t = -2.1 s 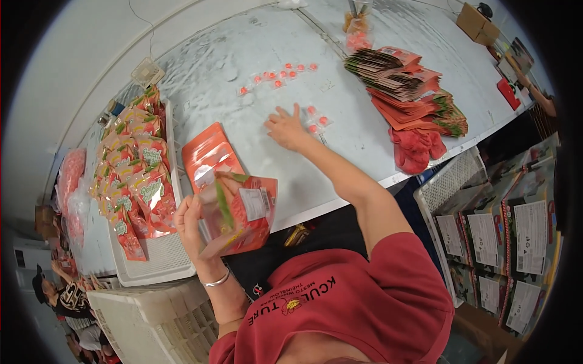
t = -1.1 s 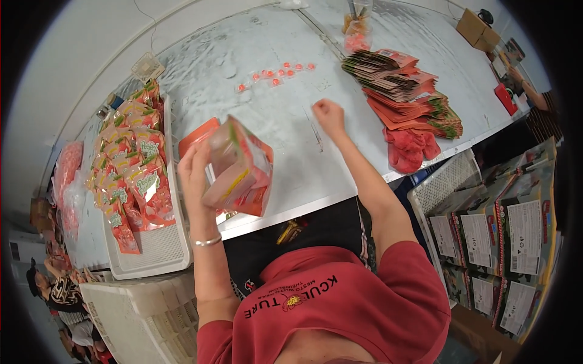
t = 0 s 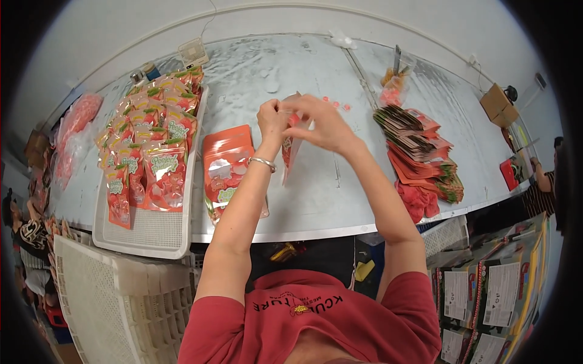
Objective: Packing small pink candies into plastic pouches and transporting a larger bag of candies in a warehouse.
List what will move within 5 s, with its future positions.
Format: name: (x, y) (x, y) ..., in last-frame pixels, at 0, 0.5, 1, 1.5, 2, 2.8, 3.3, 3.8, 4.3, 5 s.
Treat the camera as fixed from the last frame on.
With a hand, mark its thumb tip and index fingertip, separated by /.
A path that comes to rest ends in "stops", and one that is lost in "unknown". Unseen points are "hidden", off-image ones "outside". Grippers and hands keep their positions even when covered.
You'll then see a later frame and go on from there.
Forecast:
red Peeled Fudge pouch: (291, 144) (294, 144) (307, 175) (294, 172) (286, 183) (298, 204) (244, 203) (133, 182) (142, 175) (145, 185)
left hand: (283, 103)/(282, 113) (276, 108)/(278, 118) (291, 131)/(301, 141) (287, 144)/(296, 145) (279, 159)/(285, 152) (284, 180)/(284, 183) (218, 182)/(218, 176) (177, 193)/(139, 185) (175, 181)/(148, 172) (231, 212)/(236, 202)
right hand: (298, 114)/(294, 108) (294, 129)/(293, 124) (324, 152)/(318, 145) (311, 183)/(320, 174) (307, 160)/(309, 154) (305, 185)/(307, 181) (279, 179)/(279, 176) (143, 164)/(145, 160) (290, 181)/(288, 173) (303, 186)/(301, 182)

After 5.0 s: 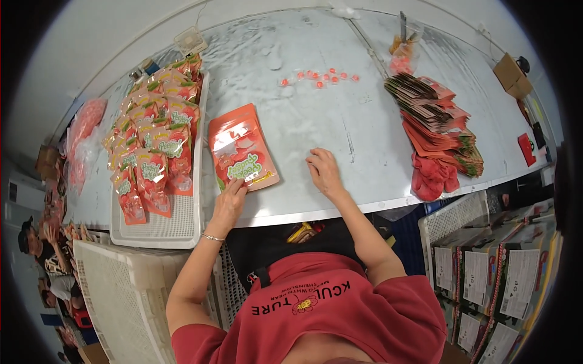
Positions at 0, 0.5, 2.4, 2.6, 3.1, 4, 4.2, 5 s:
red Peeled Fudge pouch: (243, 155) (234, 145) (246, 135) (247, 136) (263, 140) (233, 187) (223, 191) (238, 184)
bunch of wrapped pink candies: (326, 78) (326, 78) (337, 99) (339, 105) (351, 117) (351, 117) (351, 117) (342, 114)
left hand: (241, 197)/(245, 187) (250, 167)/(240, 171) (267, 169)/(265, 168) (267, 165)/(266, 164) (264, 149)/(264, 147) (257, 145)/(254, 155) (271, 150)/(265, 151) (212, 181)/(212, 195)
right hand: (313, 164)/(311, 160) (275, 158)/(269, 148) (323, 85)/(325, 73) (331, 89)/(333, 80) (285, 160)/(281, 149) (295, 175)/(287, 172) (294, 169)/(286, 161) (336, 94)/(332, 90)

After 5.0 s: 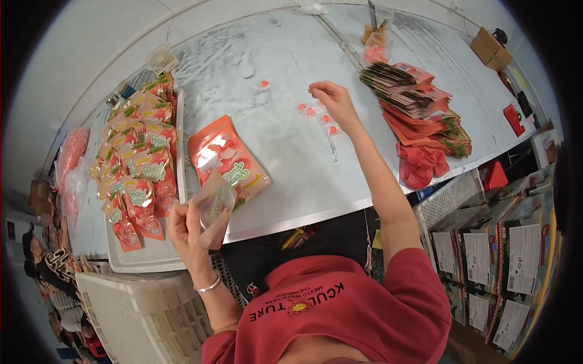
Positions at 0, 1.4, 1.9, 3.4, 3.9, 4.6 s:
red Peeled Fudge pouch: (215, 207) (208, 176) (215, 171) hidden (216, 172) (216, 172)
bunch of wrapped pink candies: (320, 115) (344, 140) (344, 147) (349, 136) stops
single wrapped pink candy: (264, 84) (311, 114) hidden hidden hidden hidden
left hand: (195, 203)/(198, 217) (261, 182)/(252, 160) (261, 194)/(259, 176) (343, 152)/(347, 146) (410, 213)/(412, 199) (302, 163)/(295, 154)
right hand: (310, 96)/(305, 92) (318, 116)/(319, 102) (330, 121)/(330, 112) (333, 315)/(329, 315) (398, 276)/(393, 278) (409, 67)/(405, 74)

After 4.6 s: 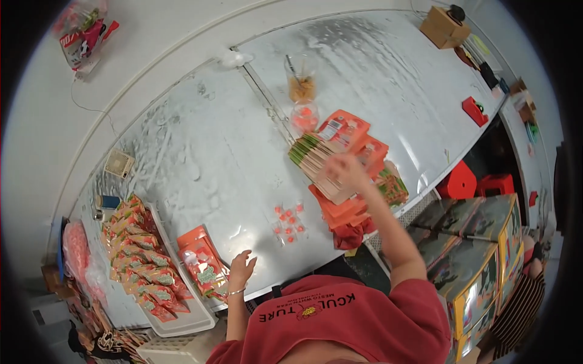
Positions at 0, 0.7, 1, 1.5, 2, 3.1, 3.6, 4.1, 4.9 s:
small dark knife: (291, 67) (301, 69) (303, 60) (261, 116) (206, 206) outside outside outside outside
left hand: (257, 258)/(252, 250) (284, 270)/(277, 270) (290, 280)/(286, 279) (327, 320)/(329, 321) (308, 321)/(308, 320) outside outside outside outside
right hand: (330, 162)/(328, 165) (299, 84)/(314, 78) (304, 72)/(313, 65) (213, 301)/(228, 273) (212, 199)/(209, 194) outside outside outside outside

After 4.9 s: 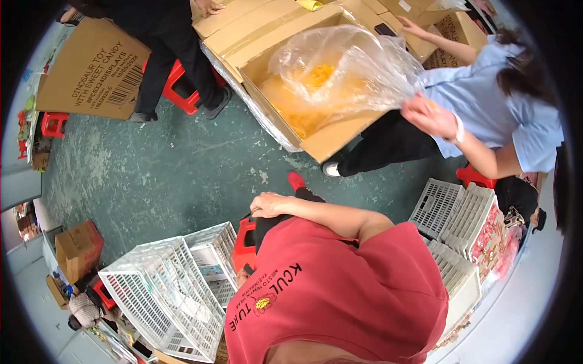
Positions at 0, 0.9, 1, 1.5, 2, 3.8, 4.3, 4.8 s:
small dark knife: (248, 216) (133, 142) (109, 145) (107, 129) hidden hidden (33, 170) (31, 183)
left hand: (234, 269)/(236, 269) (132, 201)/(134, 199) (134, 204)/(136, 203) (103, 201)/(105, 200) (72, 189)/(75, 189) (41, 195)/(41, 195) (41, 195)/(42, 194) (31, 193)/(31, 192)
right hand: (254, 216)/(254, 213) (131, 146)/(135, 145) (109, 144)/(113, 142) (108, 128)/(110, 127) (79, 135)/(81, 134) (49, 137)/(49, 136) (33, 169)/(33, 169) (35, 173)/(35, 172)

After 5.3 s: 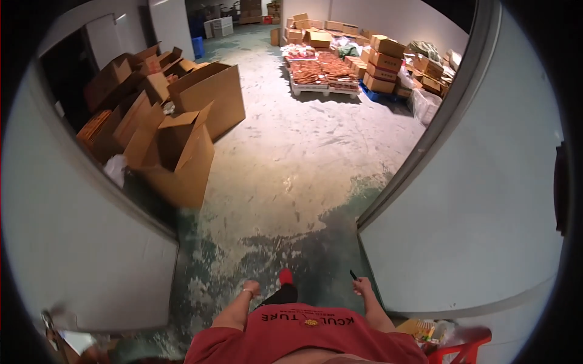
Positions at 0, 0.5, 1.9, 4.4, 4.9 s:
small dark knife: (353, 276) hidden hidden (259, 40) (258, 35)
left hand: (260, 285)/(261, 285) (260, 184)/(260, 186) (244, 85)/(245, 87) (237, 24)/(238, 26) (239, 17)/(241, 16)
right hand: (352, 286)/(353, 289) (340, 226)/(341, 234) (288, 72)/(288, 74) (260, 40)/(260, 40) (257, 35)/(258, 36)

